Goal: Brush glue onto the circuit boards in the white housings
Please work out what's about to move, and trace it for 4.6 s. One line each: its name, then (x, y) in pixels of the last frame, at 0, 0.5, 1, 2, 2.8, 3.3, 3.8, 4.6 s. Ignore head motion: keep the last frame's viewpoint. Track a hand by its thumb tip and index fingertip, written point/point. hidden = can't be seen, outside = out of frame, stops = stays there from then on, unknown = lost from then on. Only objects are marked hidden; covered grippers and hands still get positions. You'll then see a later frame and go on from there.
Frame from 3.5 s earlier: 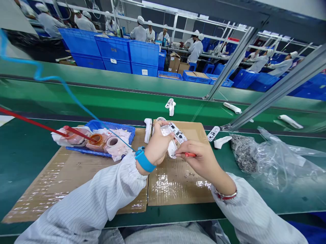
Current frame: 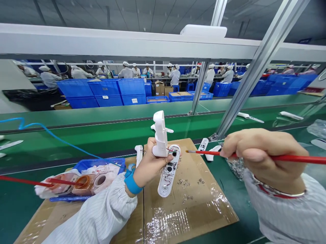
red glue brush: hidden (238, 180) (197, 170) (173, 164) (185, 149) (186, 150) (186, 152) (186, 154)
white housing with circuit board: (166, 155) (166, 154) (163, 156) (146, 178) (144, 191) (144, 192) stops
left hand: (175, 154)/(163, 142) (174, 148)/(162, 142) (172, 149)/(162, 143) (142, 159)/(156, 166) (146, 171)/(157, 170) (148, 173)/(162, 177) (150, 174)/(164, 182) (154, 178)/(161, 178)

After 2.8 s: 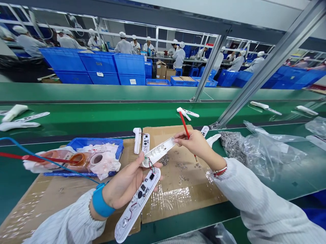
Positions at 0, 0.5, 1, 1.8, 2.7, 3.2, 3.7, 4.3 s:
red glue brush: (187, 134) (188, 135) (188, 137) (188, 139) (256, 131) (218, 138) (176, 144) (222, 161)
white housing with circuit board: (148, 176) (148, 177) (149, 177) (149, 178) (163, 130) (168, 111) stops
white housing with circuit board: (142, 141) (142, 141) (142, 141) (142, 141) (142, 141) (141, 145) (157, 125) (168, 142)
left hand: (145, 153)/(157, 153) (147, 156)/(161, 160) (150, 157)/(164, 165) (154, 160)/(161, 161) unknown
right hand: (174, 140)/(174, 139) (174, 138)/(174, 138) (174, 139)/(174, 139) (174, 139)/(177, 137) (234, 125)/(232, 126) (202, 135)/(202, 138) (172, 144)/(173, 144) (198, 154)/(195, 157)

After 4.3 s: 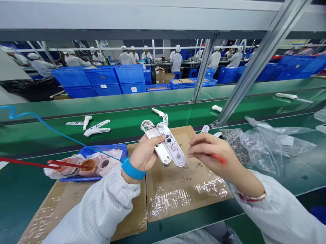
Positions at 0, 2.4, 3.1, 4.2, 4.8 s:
red glue brush: (214, 157) (228, 171) (241, 131) (277, 141) (284, 133)
white housing with circuit board: (164, 143) (162, 150) (171, 135) (193, 106) (193, 106)
white housing with circuit board: (97, 128) (97, 128) (97, 128) (153, 114) (181, 122)
left hand: (168, 135)/(165, 128) (173, 144)/(169, 137) (178, 131)/(175, 125) (152, 107)/(151, 108) (183, 119)/(170, 108)
right hand: (193, 151)/(189, 154) (229, 174)/(224, 177) (223, 125)/(217, 132) (276, 134)/(270, 135) (264, 136)/(297, 132)

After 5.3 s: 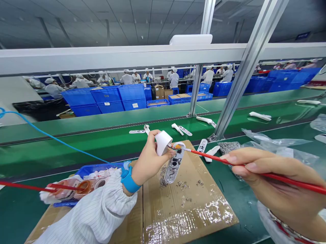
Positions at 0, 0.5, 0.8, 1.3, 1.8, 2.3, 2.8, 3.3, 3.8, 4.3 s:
red glue brush: (247, 168) (233, 181) (227, 194) (226, 128) (181, 172) (185, 173) (178, 178) (195, 151) (182, 138) (182, 140)
white housing with circuit board: (170, 155) (165, 154) (164, 154) (155, 143) (140, 138) (142, 142) (143, 144) (148, 141) (150, 137) (151, 134)
left hand: (176, 152)/(164, 135) (171, 145)/(160, 135) (171, 145)/(159, 136) (156, 136)/(148, 132) (139, 133)/(133, 132) (141, 136)/(135, 134) (143, 138)/(136, 136) (147, 134)/(144, 133) (153, 131)/(146, 133) (155, 131)/(147, 133)
right hand: (238, 172)/(249, 175) (230, 193)/(231, 184) (216, 193)/(208, 189) (211, 129)/(213, 129) (186, 181)/(187, 181) (188, 184)/(189, 184) (185, 186)/(186, 187) (188, 157)/(189, 156) (171, 142)/(173, 142) (171, 142)/(174, 141)

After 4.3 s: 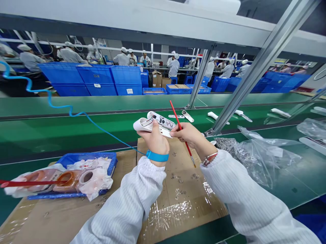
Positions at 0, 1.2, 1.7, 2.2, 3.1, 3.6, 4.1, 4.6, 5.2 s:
red glue brush: (182, 133) hidden hidden (172, 95) (291, 135) (264, 154) (247, 188) (243, 152) (175, 171)
white housing with circuit board: (155, 125) (163, 101) (179, 115) (197, 131) stops
white housing with circuit board: (183, 116) (183, 116) (181, 111) (178, 104) (168, 150) (164, 152) (164, 148) (163, 149) (144, 160)
left hand: (154, 121)/(145, 123) (149, 107)/(146, 107) unknown

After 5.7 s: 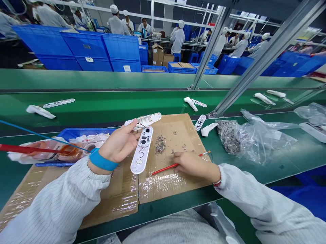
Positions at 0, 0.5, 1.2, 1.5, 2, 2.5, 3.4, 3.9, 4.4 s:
red glue brush: (179, 163) (197, 134) (182, 139) (171, 146) (166, 133) (169, 126) (167, 136) (169, 136) (168, 138)
white housing with circuit board: (143, 139) (147, 150) (141, 147) (143, 147) (136, 144) (133, 144) (131, 146) stops
pile of small metal clips: (160, 144) (160, 144) (160, 144) (160, 144) (160, 144) (165, 140) (164, 136) stops
left hand: (138, 119)/(147, 119) (143, 129)/(155, 130) (131, 128)/(143, 125) (133, 129)/(146, 127) (126, 125)/(139, 123) (122, 125)/(136, 124) (119, 128)/(133, 126) (119, 128)/(133, 126) (122, 131)/(134, 128)
right hand: (176, 168)/(177, 168) (185, 145)/(183, 145) (183, 147)/(184, 148) (173, 152)/(173, 151) (168, 146)/(165, 139) (171, 131)/(172, 132) (172, 141)/(171, 140) stops

